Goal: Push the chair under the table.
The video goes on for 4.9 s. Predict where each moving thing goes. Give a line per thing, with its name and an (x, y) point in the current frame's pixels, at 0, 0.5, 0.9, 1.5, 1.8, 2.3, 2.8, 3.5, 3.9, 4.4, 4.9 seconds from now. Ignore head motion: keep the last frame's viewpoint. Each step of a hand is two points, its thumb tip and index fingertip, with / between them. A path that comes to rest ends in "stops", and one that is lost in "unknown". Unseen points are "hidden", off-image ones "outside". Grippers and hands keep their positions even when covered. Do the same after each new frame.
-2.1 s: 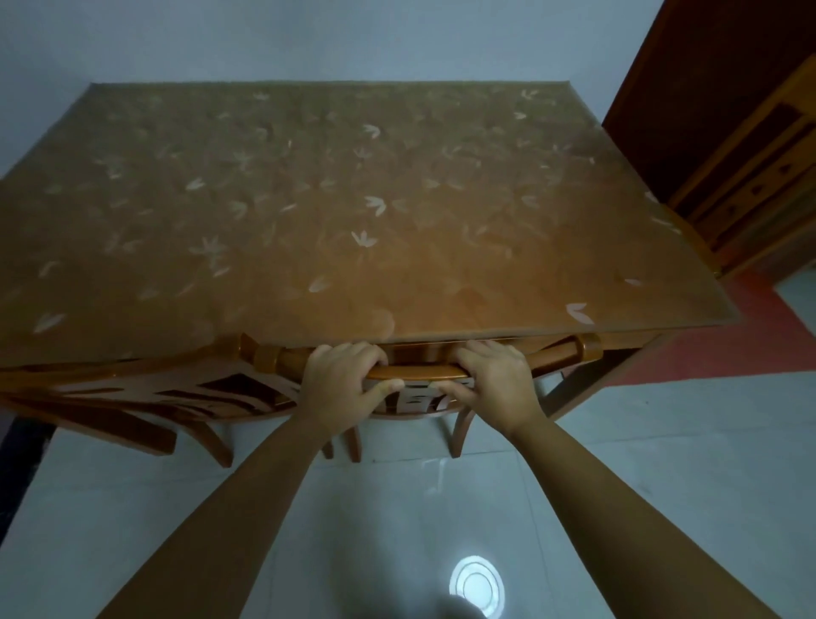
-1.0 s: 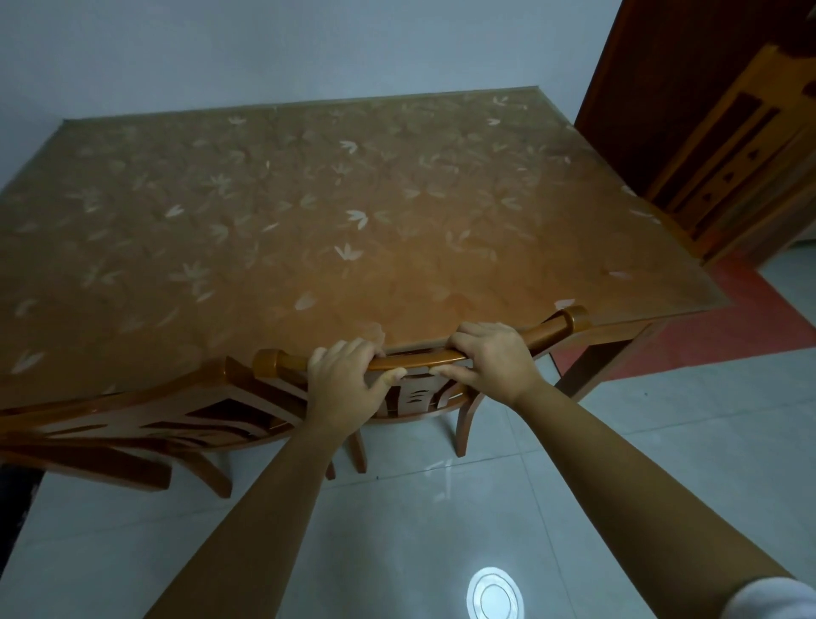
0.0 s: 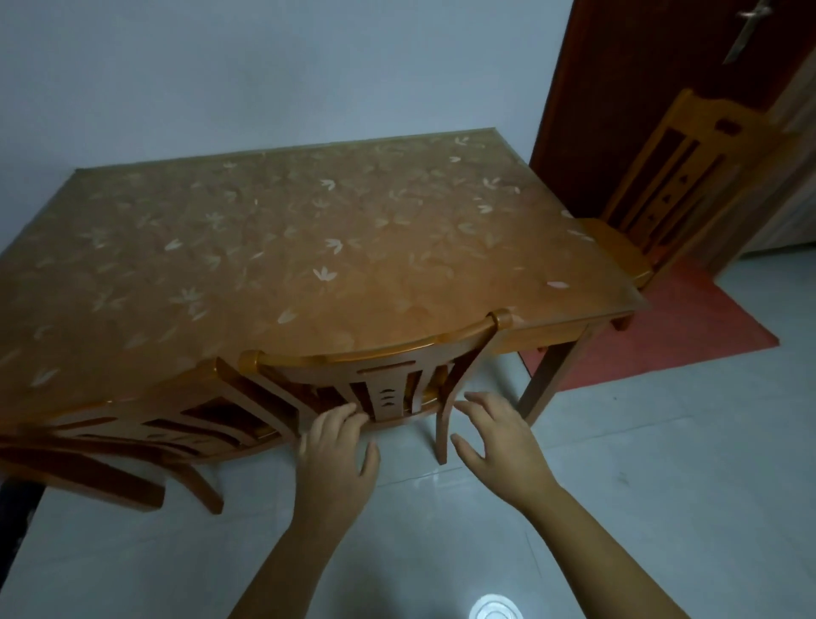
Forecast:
left hand: (370, 440)/(364, 426) (629, 486)/(603, 464) outside outside outside outside outside outside/(799, 92) (792, 93)/(768, 102) (761, 109)/(746, 122) (758, 95)/(734, 123)
right hand: (453, 434)/(454, 406) (765, 511)/(751, 485) outside outside outside outside outside outside (792, 78)/(768, 83) (752, 100)/(728, 105) (749, 107)/(735, 117)

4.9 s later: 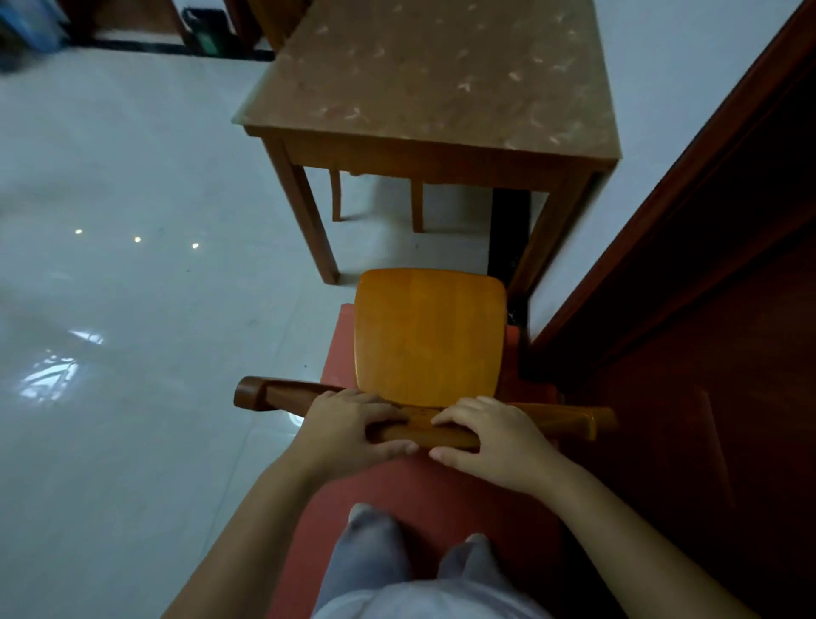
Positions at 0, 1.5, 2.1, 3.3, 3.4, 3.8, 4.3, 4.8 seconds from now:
wooden dining chair with slatted back: (427, 376) (421, 308) (436, 234) (437, 212) (444, 205) (475, 177) (487, 176) (480, 176)
left hand: (422, 441)/(413, 413) (419, 327)/(417, 324) (436, 198)/(434, 211) (432, 190)/(433, 197) (443, 181)/(440, 184) (479, 141)/(473, 143) (485, 111)/(474, 123) (467, 133)/(465, 134)
right hand: (425, 445)/(424, 415) (427, 338)/(423, 327) (440, 220)/(438, 214) (433, 212)/(437, 202) (443, 202)/(446, 192) (479, 155)/(480, 148) (496, 144)/(496, 140) (502, 144)/(508, 139)

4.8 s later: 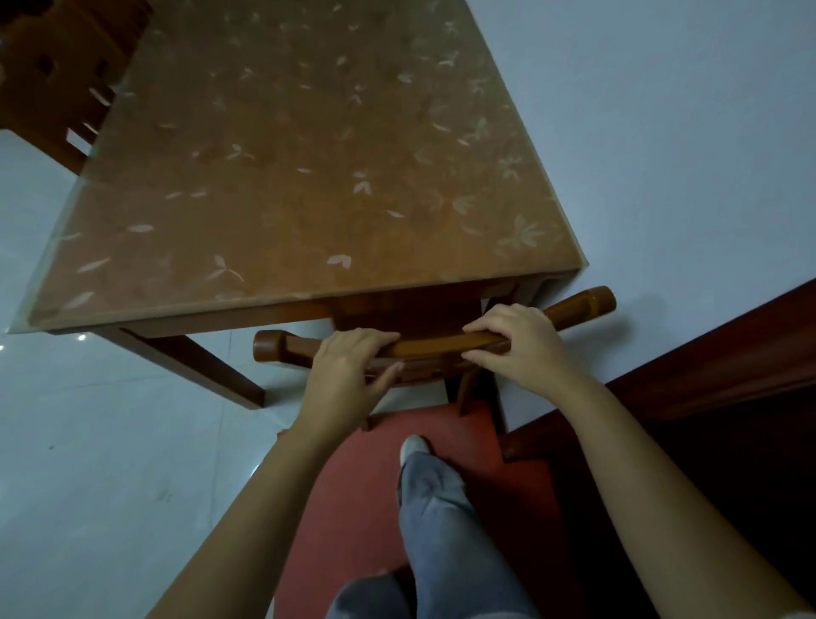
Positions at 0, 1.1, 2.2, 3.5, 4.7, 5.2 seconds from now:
wooden dining chair with slatted back: (427, 351) (431, 337) outside hidden hidden hidden
left hand: (404, 362)/(397, 338) (383, 354)/(370, 343) outside outside outside outside
right hand: (459, 350)/(463, 330) (470, 341)/(469, 321) outside outside outside outside

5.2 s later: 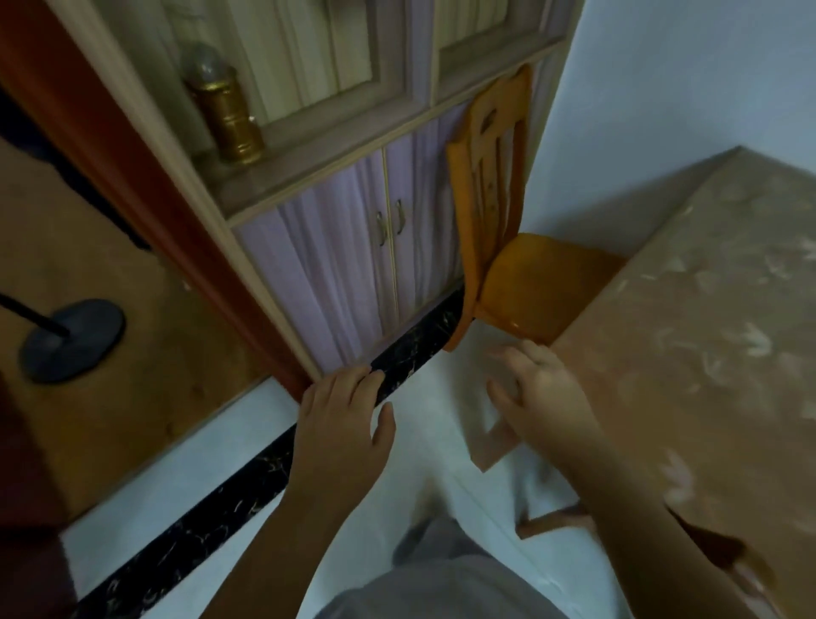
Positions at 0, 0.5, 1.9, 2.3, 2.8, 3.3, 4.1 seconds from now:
wooden dining chair with slatted back: (516, 243) (516, 243) (518, 197) (525, 193) (554, 196) (575, 199) (589, 199)
left hand: (384, 401)/(375, 385) (421, 213)/(419, 210) (476, 112)/(481, 90) (484, 105)/(490, 89) (526, 97)/(534, 83) (553, 105)/(559, 90) (571, 104)/(579, 92)
right hand: (491, 374)/(491, 357) (506, 245)/(513, 232) (460, 124)/(483, 107) (467, 118)/(488, 103) (505, 115)/(529, 97) (532, 123)/(556, 103) (550, 122)/(574, 104)

